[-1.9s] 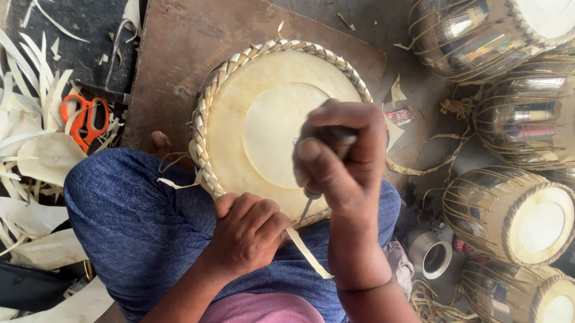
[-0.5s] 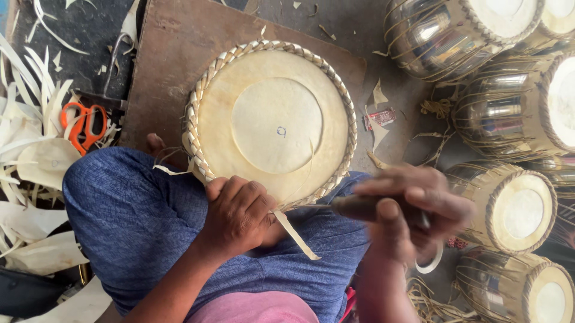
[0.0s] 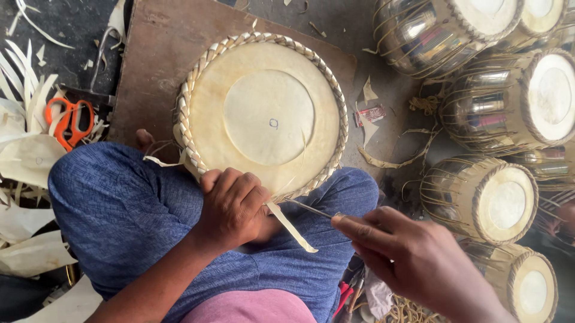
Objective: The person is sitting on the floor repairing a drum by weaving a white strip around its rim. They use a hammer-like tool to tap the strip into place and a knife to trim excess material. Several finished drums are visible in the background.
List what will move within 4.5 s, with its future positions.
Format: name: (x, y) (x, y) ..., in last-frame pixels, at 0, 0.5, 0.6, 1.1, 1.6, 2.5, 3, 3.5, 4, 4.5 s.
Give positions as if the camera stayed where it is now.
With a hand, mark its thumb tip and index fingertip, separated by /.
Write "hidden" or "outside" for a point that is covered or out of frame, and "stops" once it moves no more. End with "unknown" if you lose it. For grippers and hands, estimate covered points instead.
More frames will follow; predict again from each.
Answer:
metal drum with braided hide rim: (261, 121) (255, 118) (256, 117) (253, 117) (255, 118) (252, 112) (250, 106) (253, 106) (259, 112) (256, 113)
awl with dark wooden handle: (346, 223) (342, 215) (345, 216) (337, 227) (334, 228) (313, 233) (316, 226) (294, 231) (294, 233) (335, 218)
white hide strip: (290, 227) (288, 224) (289, 224) (290, 221) (290, 220) (287, 208) (289, 208) (310, 205) (278, 190) (304, 203)
left hand: (267, 204)/(265, 197) (264, 201)/(262, 195) (264, 202)/(262, 195) (264, 198)/(263, 194) (263, 195)/(261, 192) (265, 189)/(263, 185) (270, 189)/(266, 185) (275, 198)/(271, 190) (271, 188)/(270, 182) (273, 196)/(273, 185)
right hand: (359, 250)/(337, 222) (352, 238)/(333, 215) (350, 241)/(332, 218) (340, 247)/(332, 221) (338, 245)/(329, 216) (310, 247)/(312, 222) (315, 240)/(319, 210) (304, 237)/(286, 221) (306, 238)/(286, 220) (329, 238)/(340, 215)

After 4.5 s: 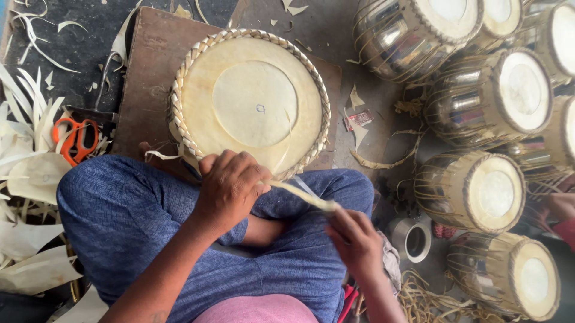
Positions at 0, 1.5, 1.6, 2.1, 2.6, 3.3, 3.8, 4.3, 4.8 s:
metal drum with braided hide rim: (249, 109) (254, 100) (252, 101) (254, 104) (256, 103) (251, 100) (250, 102) (252, 100) (261, 118)
awl with dark wooden handle: (331, 210) (328, 182) (327, 189) (330, 195) (327, 212) (320, 199) (314, 210) (301, 221) (284, 238)
white hide strip: (298, 193) (297, 195) (298, 197) (298, 199) (298, 200) (296, 191) (292, 190) (287, 184) (287, 199)
right hand: (326, 230)/(335, 206) (330, 195)/(324, 177) (330, 202)/(323, 177) (338, 215)/(323, 187) (329, 232)/(324, 199) (326, 218)/(319, 188) (317, 228)/(315, 193) (303, 227)/(300, 202) (281, 247)/(279, 219)

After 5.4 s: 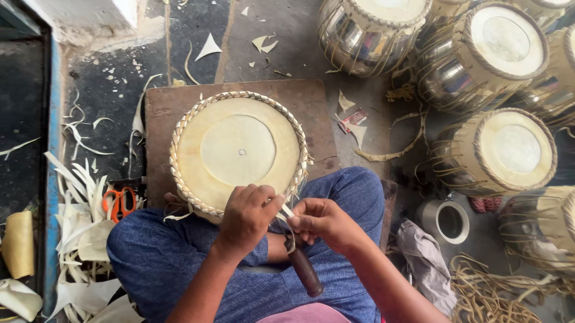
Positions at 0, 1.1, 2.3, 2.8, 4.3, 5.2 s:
awl with dark wooden handle: (300, 260) (300, 260) (293, 254) (337, 233) hidden (290, 229)
white hide strip: (286, 213) (279, 214) (276, 215) (279, 218) (279, 231) (233, 126)
left hand: (278, 206)/(279, 198) (263, 199)/(256, 201) (259, 199)/(255, 201) (266, 205)/(262, 204) (257, 214)/(254, 201) (243, 153)/(230, 142)
right hand: (296, 215)/(295, 220) (294, 222)/(291, 199) (290, 254)/(280, 233) (344, 255)/(332, 228) (287, 204)/(283, 217) (296, 231)/(292, 221)

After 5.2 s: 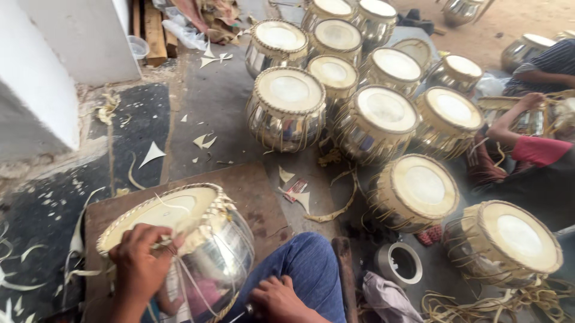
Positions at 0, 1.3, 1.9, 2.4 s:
metal drum with braided hide rim: (180, 256) (166, 252) (160, 253) (166, 268)
awl with dark wooden handle: (249, 310) (224, 245) (215, 247) (209, 270)
white hide strip: (171, 220) (175, 183) (177, 179) (199, 205)
left hand: (184, 243)/(170, 235) (192, 220)/(167, 212) (188, 216)/(166, 213) (192, 246)/(178, 245)
right hand: (257, 310)/(251, 300) (229, 253)/(226, 230) (223, 253)/(219, 233) (216, 287)/(213, 262)

